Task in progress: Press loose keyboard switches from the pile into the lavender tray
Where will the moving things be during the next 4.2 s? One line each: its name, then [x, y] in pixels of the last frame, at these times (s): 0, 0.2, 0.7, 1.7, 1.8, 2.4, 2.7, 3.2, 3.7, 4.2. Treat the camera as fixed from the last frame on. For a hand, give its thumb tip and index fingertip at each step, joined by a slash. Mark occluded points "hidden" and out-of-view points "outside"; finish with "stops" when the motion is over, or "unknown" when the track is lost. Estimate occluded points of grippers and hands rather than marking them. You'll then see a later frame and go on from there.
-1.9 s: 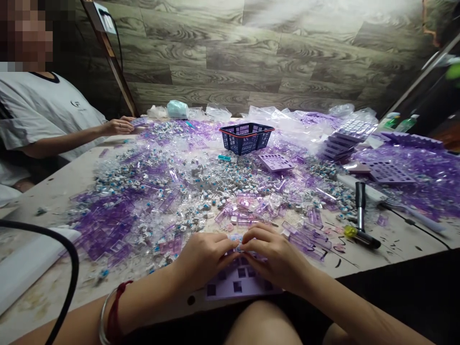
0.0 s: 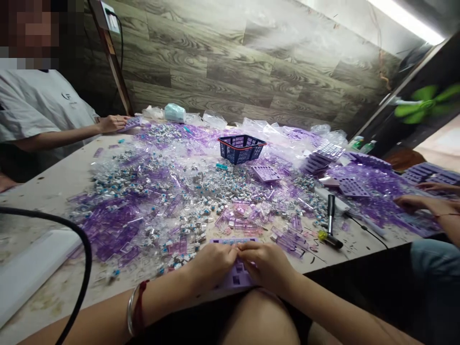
small clear keyboard switch: hidden hidden hidden hidden hidden hidden hidden [244, 217] [222, 229] hidden
left hand: [231, 258]/[235, 259] [233, 255]/[234, 254] [234, 252]/[235, 251] [232, 257]/[234, 257] [233, 257]/[234, 261] [219, 213]/[222, 220] [207, 220]/[206, 216] [217, 212]/[220, 213] [219, 217]/[221, 222] [216, 222]/[220, 217]
right hand: [245, 258]/[236, 260] [245, 254]/[235, 254] [243, 251]/[239, 252] [243, 252]/[246, 257] [243, 252]/[248, 260] [226, 266]/[218, 269] [198, 283]/[197, 284] [248, 225]/[243, 222] [222, 228]/[215, 221] [218, 215]/[216, 219]

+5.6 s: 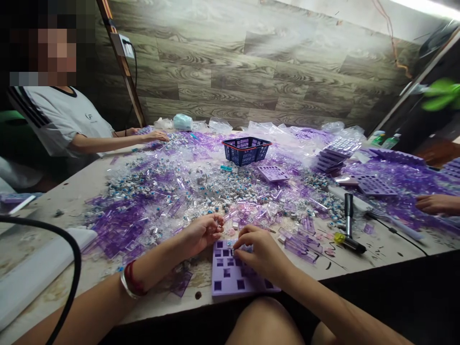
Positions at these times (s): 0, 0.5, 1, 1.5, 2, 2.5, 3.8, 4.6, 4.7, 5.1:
small clear keyboard switch: [218, 227] [223, 222] [231, 227] [237, 239] [236, 247] [236, 248] hidden hidden hidden hidden
left hand: [220, 231]/[221, 223] [229, 219]/[229, 214] [235, 227]/[233, 221] [240, 242]/[234, 238] [235, 255]/[235, 248] [234, 252]/[234, 249] [230, 257]/[228, 265] [197, 269]/[195, 276] [199, 263]/[199, 266] [228, 224]/[222, 228]
right hand: [240, 251]/[231, 252] [238, 250]/[232, 253] [238, 240]/[235, 237] [238, 242]/[238, 240] [243, 253]/[239, 250] [241, 253]/[238, 253] [241, 253]/[244, 266] [254, 219]/[246, 212] [257, 217]/[249, 210] [251, 211]/[241, 205]

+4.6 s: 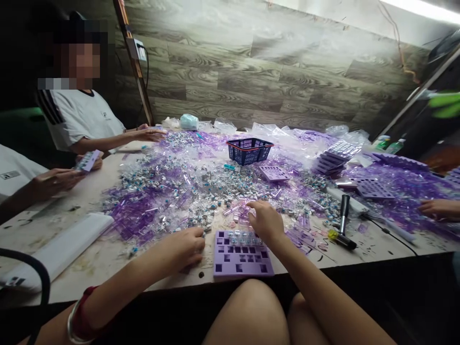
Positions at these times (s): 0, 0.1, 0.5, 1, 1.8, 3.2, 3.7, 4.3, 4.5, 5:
small clear keyboard switch: hidden hidden hidden [230, 199] [229, 234] [225, 238] [227, 235] hidden hidden hidden
small clear keyboard switch: hidden hidden hidden [210, 208] [212, 215] [214, 216] [216, 217] [219, 213] [220, 215] [224, 223]
left hand: [201, 253]/[199, 259] [203, 248]/[203, 250] [230, 214]/[224, 218] [213, 200]/[218, 202] [214, 210]/[224, 208] [216, 214]/[223, 213] [223, 211]/[224, 211] [225, 209]/[222, 212] [226, 210]/[225, 212] [232, 216]/[217, 232]
right hand: [254, 213]/[246, 207] [256, 211]/[249, 205] [251, 207]/[242, 201] [234, 199]/[229, 198] [234, 237]/[225, 235] [227, 239]/[226, 238] [228, 235]/[227, 239] [225, 232]/[224, 236] [228, 232]/[228, 235] [228, 226]/[225, 219]

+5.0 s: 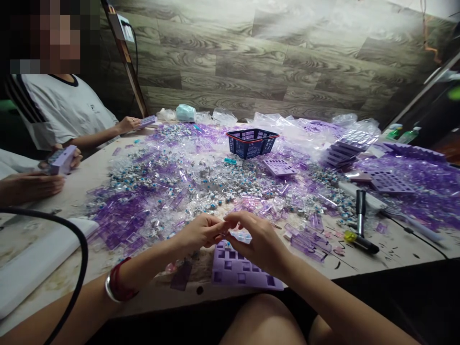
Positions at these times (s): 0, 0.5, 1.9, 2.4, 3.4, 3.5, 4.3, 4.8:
small clear keyboard switch: [225, 230] [230, 231] [228, 242] [228, 242] hidden hidden hidden hidden
left hand: [235, 222]/[217, 240] [232, 237]/[229, 228] [227, 243]/[224, 243] [228, 244]/[225, 244] [224, 246]/[226, 251] [224, 246]/[226, 251] [226, 246]/[225, 254] [223, 247]/[225, 250]
right hand: [229, 233]/[226, 225] [236, 235]/[232, 228] [236, 246]/[231, 244] [234, 246]/[230, 244] [233, 246]/[234, 259] [233, 246]/[234, 259] [232, 247]/[226, 256] [244, 224]/[239, 227]

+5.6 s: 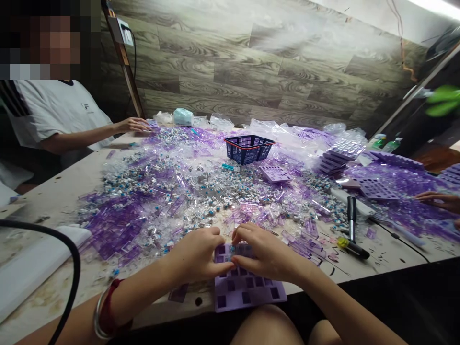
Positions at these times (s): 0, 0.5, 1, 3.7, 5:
left hand: [233, 264]/[221, 255] [239, 266]/[231, 258] [238, 261]/[236, 253] unknown
right hand: [237, 258]/[236, 248] [246, 263]/[244, 252] [240, 258]/[243, 251] [286, 199]/[290, 198] [278, 203]/[274, 196]

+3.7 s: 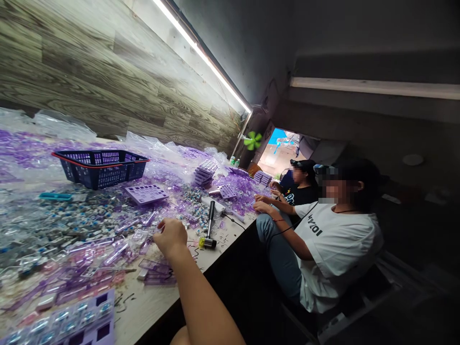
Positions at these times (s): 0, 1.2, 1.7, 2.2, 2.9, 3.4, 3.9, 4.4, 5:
small clear keyboard switch: hidden [130, 238] [120, 242] [57, 304] outside hidden hidden hidden hidden
right hand: [150, 229]/[157, 226] [132, 240]/[128, 233] [121, 245]/[118, 237] [59, 310]/[48, 307] outside outside outside outside outside

